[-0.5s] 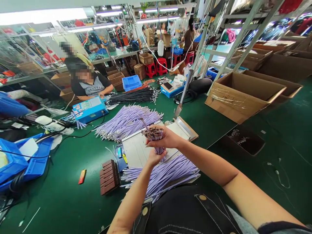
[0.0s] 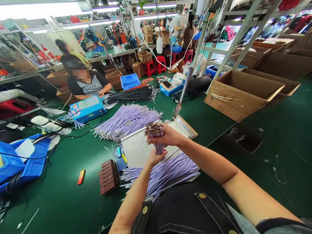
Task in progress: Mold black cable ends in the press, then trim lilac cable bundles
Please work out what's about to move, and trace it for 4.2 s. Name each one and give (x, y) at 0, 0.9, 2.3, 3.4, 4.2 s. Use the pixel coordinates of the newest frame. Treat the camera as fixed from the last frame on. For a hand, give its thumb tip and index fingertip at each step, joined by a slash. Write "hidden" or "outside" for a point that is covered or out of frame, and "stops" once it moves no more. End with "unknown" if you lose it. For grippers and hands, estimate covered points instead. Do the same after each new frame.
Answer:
bundle of lilac cables: (156, 137) (159, 140) (158, 139) (184, 125) (186, 121)
left hand: (168, 152)/(165, 151) (156, 158)/(158, 121) (167, 150)/(166, 147) (161, 134)/(164, 141) (178, 134)/(168, 126)
right hand: (148, 143)/(149, 139) (148, 142)/(146, 139) (148, 144)/(146, 141) (192, 113)/(192, 112) (195, 112)/(195, 111)

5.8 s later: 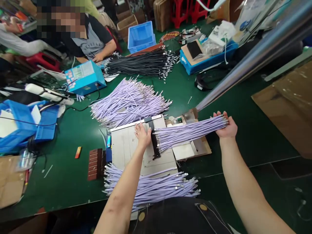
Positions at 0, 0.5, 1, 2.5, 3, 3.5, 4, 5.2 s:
left hand: (149, 129)/(140, 123) (154, 133)/(147, 126) (156, 132)/(145, 123) (155, 126)/(141, 120) (156, 136)/(142, 125) (158, 137)/(144, 126) (158, 137)/(145, 125) (160, 138)/(148, 126)
right hand: (229, 117)/(225, 114) (233, 119)/(225, 114) (234, 119)/(225, 114) (235, 118)/(224, 113) stops

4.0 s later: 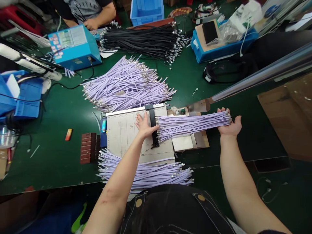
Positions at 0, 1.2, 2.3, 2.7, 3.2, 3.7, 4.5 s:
left hand: (158, 127)/(145, 113) (160, 128)/(148, 114) (158, 120)/(143, 107) (156, 131)/(142, 116) (156, 134)/(143, 120) (158, 131)/(146, 117) (159, 133)/(147, 118)

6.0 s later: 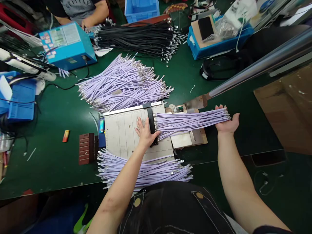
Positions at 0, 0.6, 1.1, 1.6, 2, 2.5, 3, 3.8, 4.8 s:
left hand: (159, 131)/(147, 119) (156, 135)/(146, 119) (158, 140)/(148, 122) (153, 133)/(146, 122) unknown

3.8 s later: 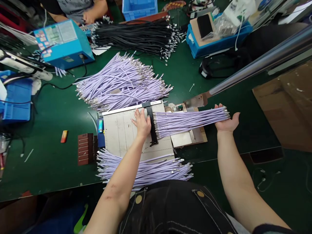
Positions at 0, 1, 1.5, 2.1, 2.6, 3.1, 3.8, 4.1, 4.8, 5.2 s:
bundle of lilac cables: (191, 120) (192, 120) (192, 119) (184, 122) stops
left hand: (148, 118)/(143, 109) (157, 118)/(159, 112) (172, 127)/(162, 114) stops
right hand: (239, 112)/(227, 105) (240, 112)/(226, 105) (240, 112)/(227, 105) (227, 114)/(225, 111) (166, 123)/(172, 113) unknown

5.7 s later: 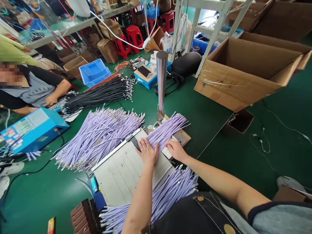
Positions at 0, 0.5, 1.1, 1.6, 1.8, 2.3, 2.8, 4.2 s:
left hand: (157, 143)/(144, 138) (157, 142)/(145, 138) (156, 142)/(145, 138) (158, 143)/(145, 138) (157, 143)/(145, 138) (156, 143)/(145, 138) (145, 145)/(136, 140) (138, 150)/(127, 147)
right hand: (166, 147)/(163, 146) (160, 163)/(157, 161) (161, 162)/(155, 160) (183, 137)/(181, 136) (181, 125)/(176, 127) (190, 112)/(180, 111) (186, 109)/(183, 107) (191, 109)/(183, 107)

